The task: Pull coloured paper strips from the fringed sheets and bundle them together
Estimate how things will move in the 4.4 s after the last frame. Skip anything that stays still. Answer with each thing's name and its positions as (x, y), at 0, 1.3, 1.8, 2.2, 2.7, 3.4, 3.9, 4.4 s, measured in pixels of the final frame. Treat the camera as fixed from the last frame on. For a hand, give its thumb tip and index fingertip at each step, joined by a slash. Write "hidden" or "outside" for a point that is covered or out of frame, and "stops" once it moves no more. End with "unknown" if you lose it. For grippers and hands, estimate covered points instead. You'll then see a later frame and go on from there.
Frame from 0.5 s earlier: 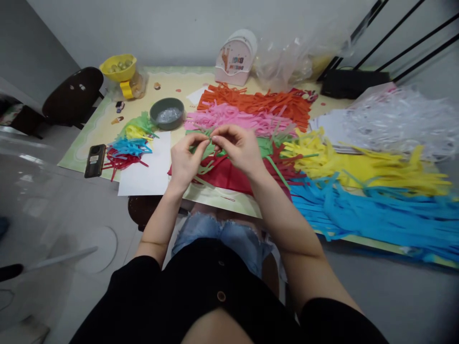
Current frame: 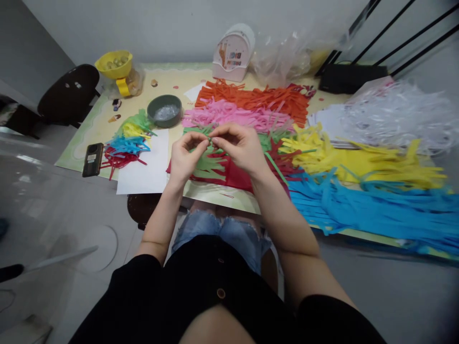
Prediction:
green fringed paper tassel: (208, 162) (210, 167) (203, 168) (132, 125) (134, 118) stops
left hand: (215, 140)/(207, 143) (211, 146)/(204, 146) (205, 153)/(201, 161) (122, 107)/(120, 108) (234, 123)/(240, 120) (210, 106)/(209, 104) (231, 126)/(231, 125) (231, 118)/(234, 117)
right hand: (209, 140)/(208, 140) (206, 147)/(209, 146) (202, 142)/(205, 146) (236, 131)/(233, 134) (252, 123)/(246, 117) (270, 107)/(270, 107) (252, 123)/(247, 126) (239, 129)/(237, 129)

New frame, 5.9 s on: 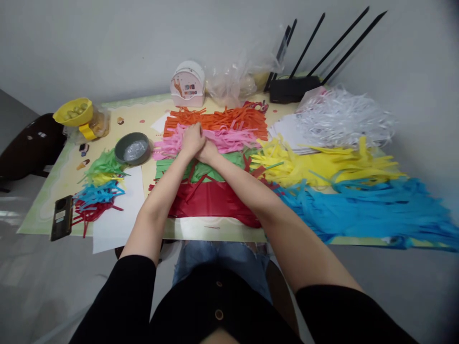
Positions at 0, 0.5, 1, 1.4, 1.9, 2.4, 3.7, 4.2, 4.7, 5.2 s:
pink fringed paper sheet: (204, 140) (216, 74) (213, 124) (208, 179) (224, 191) (231, 194) (220, 187) (219, 199) (222, 189) (221, 193)
left hand: (199, 135)/(203, 132) (188, 44)/(192, 44) unknown

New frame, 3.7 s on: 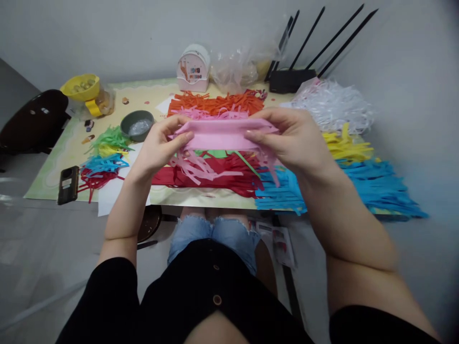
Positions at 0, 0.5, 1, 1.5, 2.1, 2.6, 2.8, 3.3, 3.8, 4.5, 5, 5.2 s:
pink fringed paper sheet: (219, 135) (217, 141) (220, 140) (219, 138) (218, 144) (217, 144) (217, 145) (211, 164) (201, 170) (120, 165) (128, 172) (129, 168)
left hand: (195, 135)/(192, 134) (192, 136)/(184, 150) (202, 144)/(192, 144) (195, 140)/(196, 142) (202, 145)/(195, 147) (197, 144)/(199, 146) (196, 151)/(196, 155) (208, 166)/(204, 171) (182, 163)/(183, 161) (86, 165)/(93, 167) (111, 160)/(115, 166) (117, 150)/(120, 154)
right hand: (239, 139)/(245, 133) (256, 132)/(248, 146) (241, 140)/(241, 137) (240, 137)/(238, 134) (239, 145)/(236, 139) (236, 148)/(232, 142) (237, 148)/(233, 146) (227, 169)/(218, 174) (180, 167)/(186, 169) (125, 140)/(127, 144) (141, 134)/(142, 131) (140, 126)/(138, 127)

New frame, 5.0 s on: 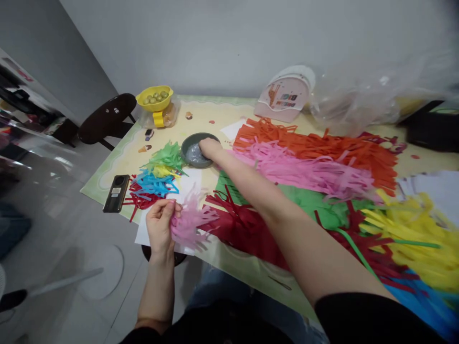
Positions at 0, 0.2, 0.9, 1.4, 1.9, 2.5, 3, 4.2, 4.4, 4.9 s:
pink fringed paper sheet: (190, 222) (191, 211) (232, 226) (264, 241) (271, 248) (277, 257) (278, 257) (147, 144) (150, 153) (154, 151)
left hand: (175, 201)/(174, 203) (183, 187)/(182, 186) (253, 211)/(252, 211) (300, 247)/(285, 239) (315, 255)/(293, 244) (323, 267)/(294, 253) (346, 297)/(288, 252) (172, 153)/(170, 153) (181, 156)/(179, 151) (277, 175)/(283, 170)
right hand: (198, 152)/(201, 148) (203, 146)/(200, 145) (253, 216)/(249, 209) (292, 242)/(282, 235) (311, 264)/(292, 239) (328, 280)/(295, 243) (324, 278)/(299, 255) (349, 191)/(335, 187) (319, 189)/(306, 185) (309, 178)/(303, 178)

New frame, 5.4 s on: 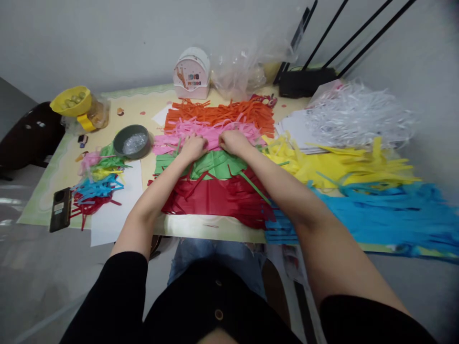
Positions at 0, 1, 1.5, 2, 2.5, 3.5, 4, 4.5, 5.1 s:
pink fringed paper sheet: hidden (209, 134) (211, 93) (212, 78) (212, 174) (237, 188) (230, 193) (233, 187) (225, 188)
left hand: (207, 150)/(206, 146) (201, 132)/(206, 128) (189, 53)/(195, 52) (169, 101)/(177, 96) (192, 183)/(192, 181) (186, 185)/(193, 167) (199, 192)/(183, 179) (207, 194)/(183, 191) (202, 195)/(183, 190)
right hand: (222, 143)/(220, 143) (196, 151)/(194, 144) (189, 151)/(192, 144) (207, 164)/(206, 163) (219, 177)/(224, 178) (312, 190)/(273, 179) (297, 220)/(266, 204) (248, 186)/(258, 168) (241, 190)/(258, 182)

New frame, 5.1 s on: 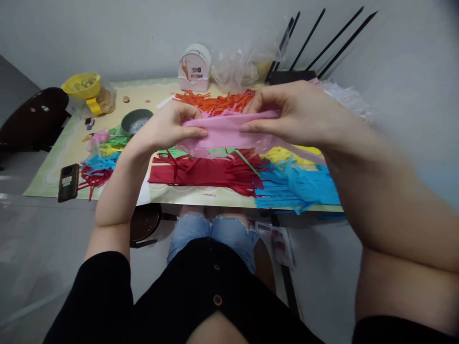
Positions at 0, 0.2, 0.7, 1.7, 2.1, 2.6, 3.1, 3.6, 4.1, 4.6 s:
pink fringed paper sheet: (224, 132) (224, 134) (224, 134) (223, 138) (224, 143) (221, 146) (224, 138) (223, 142) stops
left hand: (207, 137)/(192, 136) (204, 139)/(192, 137) (198, 138)/(203, 135) (202, 142)/(199, 139) (207, 142)/(193, 149) (208, 144)/(196, 152) (206, 138)/(205, 138) (212, 146)/(196, 152) (214, 142)/(206, 147) (202, 148)/(202, 151)
right hand: (236, 132)/(249, 128) (238, 136)/(247, 133) (244, 135)/(243, 137) (245, 143)/(241, 136) (240, 145)/(250, 149) (235, 149)/(242, 153) (244, 140)/(240, 131) (244, 143)/(241, 142) (243, 143)/(242, 142) (242, 145)/(239, 143)

